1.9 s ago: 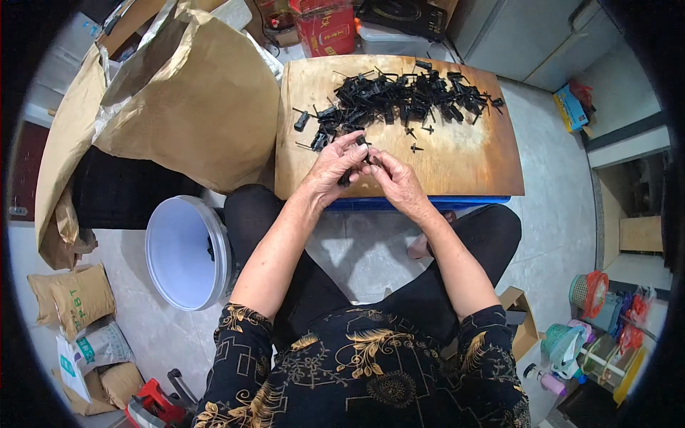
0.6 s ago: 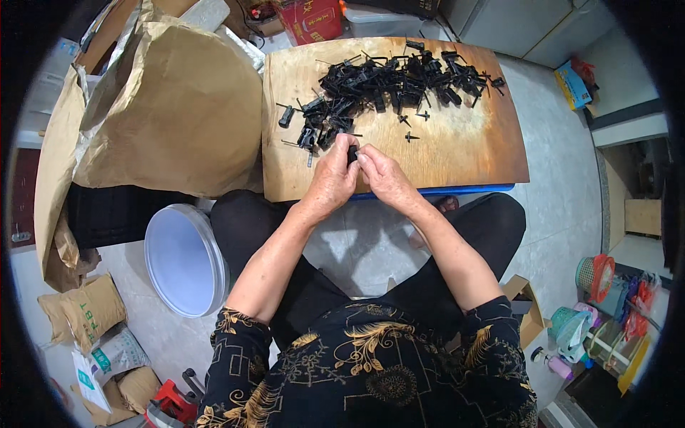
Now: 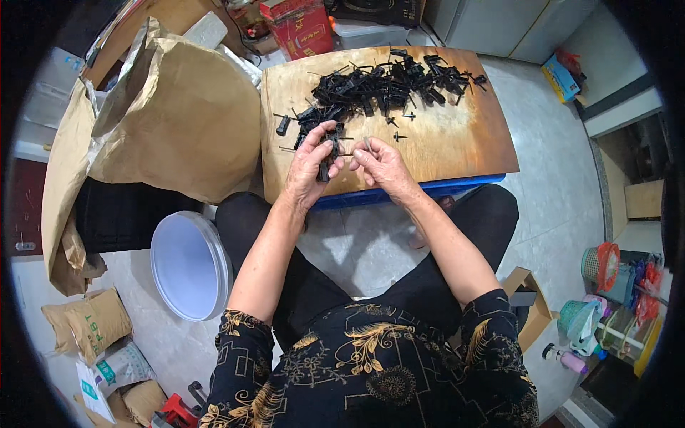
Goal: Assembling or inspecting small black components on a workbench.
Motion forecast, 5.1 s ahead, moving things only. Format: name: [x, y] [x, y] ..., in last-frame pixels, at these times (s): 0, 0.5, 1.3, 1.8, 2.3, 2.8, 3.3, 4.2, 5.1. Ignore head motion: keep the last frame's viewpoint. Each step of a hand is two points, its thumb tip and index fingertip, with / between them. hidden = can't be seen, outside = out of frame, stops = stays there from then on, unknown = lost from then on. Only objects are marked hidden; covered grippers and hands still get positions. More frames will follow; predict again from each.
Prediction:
black plastic clip housing: [333, 147] [348, 167] [350, 144] [341, 144] [247, 150] [180, 253] hidden hidden hidden
black plastic clip housing: [323, 172] [330, 187] hidden hidden hidden hidden hidden hidden hidden
black plastic clip housing: hidden hidden hidden hidden hidden [339, 129] [355, 127] [346, 139] [347, 146]
left hand: [331, 141]/[333, 126] [349, 159]/[360, 146] [348, 155]/[350, 138] [338, 154]/[340, 135] [253, 160]/[251, 142] [175, 256]/[170, 242] [326, 125]/[339, 134] [355, 149]/[352, 130] [352, 153]/[347, 137]
right hand: [355, 151]/[351, 151] [352, 156]/[347, 159] [355, 150]/[344, 147] [342, 147]/[334, 147] [326, 143]/[324, 139] [339, 136]/[344, 125] [361, 134]/[357, 128] [363, 147]/[358, 144] [355, 146]/[351, 152]

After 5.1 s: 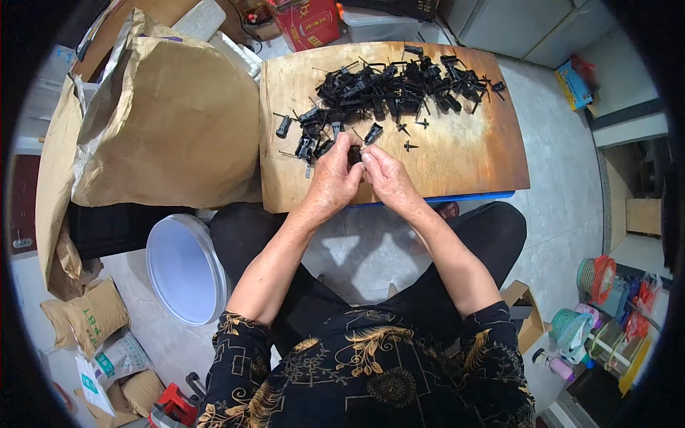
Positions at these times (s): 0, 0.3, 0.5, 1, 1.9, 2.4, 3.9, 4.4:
black plastic clip housing: [354, 155] [339, 140] [344, 151] [364, 177] [366, 150] [363, 148] hidden [343, 200]
black plastic clip housing: [372, 134] [372, 134] [372, 134] [372, 134] [372, 134] [372, 134] [378, 151] [375, 167]
left hand: [360, 163]/[355, 145] [349, 150]/[346, 130] [342, 148]/[348, 130] [363, 172]/[376, 156] [364, 160]/[369, 141] [361, 158]/[365, 138] [354, 160]/[355, 156] [377, 178]/[372, 153]
right hand: [363, 156]/[359, 161] [369, 153]/[364, 156] [377, 157]/[372, 156] [374, 164]/[365, 166] [375, 157]/[364, 150] [370, 153]/[361, 149] [382, 144]/[384, 136] [380, 159]/[375, 155]

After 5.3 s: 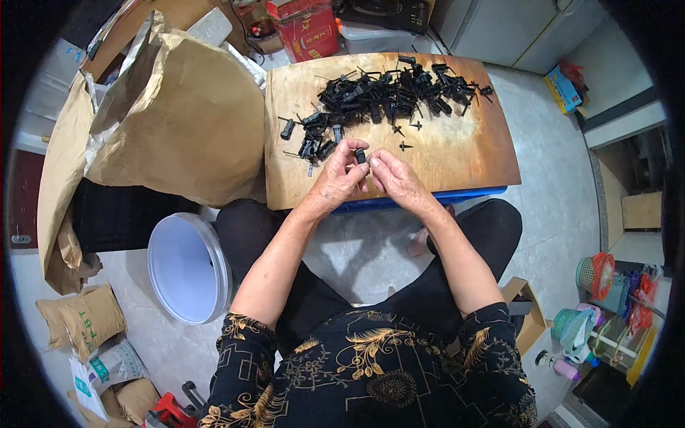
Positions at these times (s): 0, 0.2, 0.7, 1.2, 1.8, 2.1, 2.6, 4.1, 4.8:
black plastic clip housing: hidden hidden hidden hidden [337, 179] [342, 194] hidden hidden hidden
black plastic clip housing: [360, 156] [362, 156] [362, 154] [356, 151] [349, 153] [364, 173] [367, 157] [331, 137] hidden
left hand: [369, 166]/[368, 148] [370, 167]/[369, 150] [372, 164]/[370, 150] [360, 162]/[357, 146] [349, 149]/[355, 133] [363, 167]/[376, 155] [364, 165]/[369, 148] [326, 146]/[325, 127] [179, 261]/[169, 250]
right hand: [373, 161]/[369, 168] [374, 161]/[369, 168] [375, 161]/[370, 169] [364, 156]/[360, 161] [371, 156]/[366, 159] [370, 162]/[365, 160] [375, 152]/[367, 157] [352, 132]/[352, 127] [398, 121]/[400, 124]

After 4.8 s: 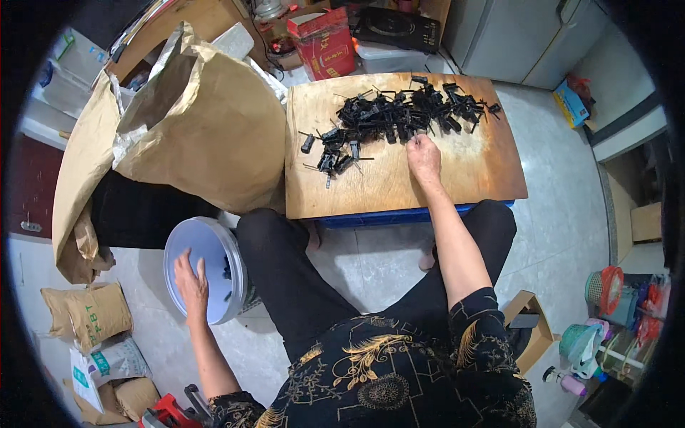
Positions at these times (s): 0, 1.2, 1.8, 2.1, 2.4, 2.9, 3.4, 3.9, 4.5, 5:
black plastic clip housing: hidden [370, 166] [375, 176] [373, 169] [360, 156] [381, 183] [384, 170] [382, 163] [378, 164] [367, 151]
left hand: [197, 260]/[188, 250] [382, 174]/[378, 160] [380, 183]/[377, 170] [377, 175]/[374, 161] [365, 159]/[365, 142] [380, 178]/[394, 166] [383, 177]/[388, 161] [383, 171]/[387, 153] [378, 170]/[380, 155] [373, 156]/[370, 139]
right hand: [412, 138]/[414, 142] [387, 171]/[384, 173] [383, 178]/[382, 185] [380, 170]/[380, 177] [385, 166]/[384, 165] [390, 174]/[384, 172] [392, 169]/[384, 171] [390, 167]/[380, 164] [382, 164]/[374, 160] [408, 136]/[415, 124]

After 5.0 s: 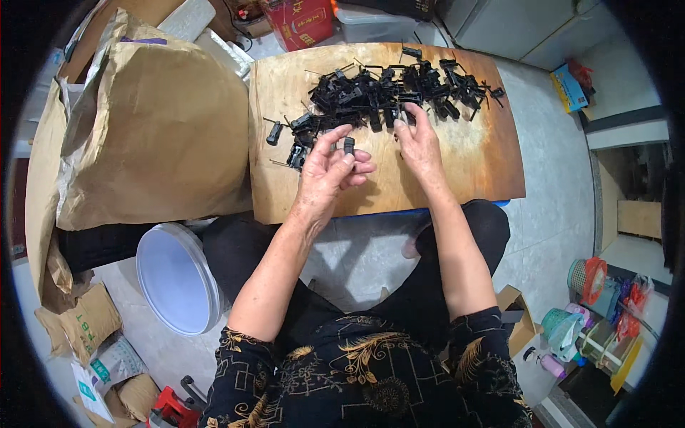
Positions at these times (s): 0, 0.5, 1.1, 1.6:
black plastic clip housing: [349, 147] [346, 180] hidden hidden
black plastic clip housing: hidden [404, 127] [417, 144] [380, 185]
left hand: [357, 155]/[352, 130] [351, 156]/[353, 152] [372, 184]/[365, 149] [372, 192]/[382, 160]
right hand: [399, 123]/[408, 107] [404, 131]/[414, 123] [413, 135]/[415, 134] [383, 170]/[379, 171]

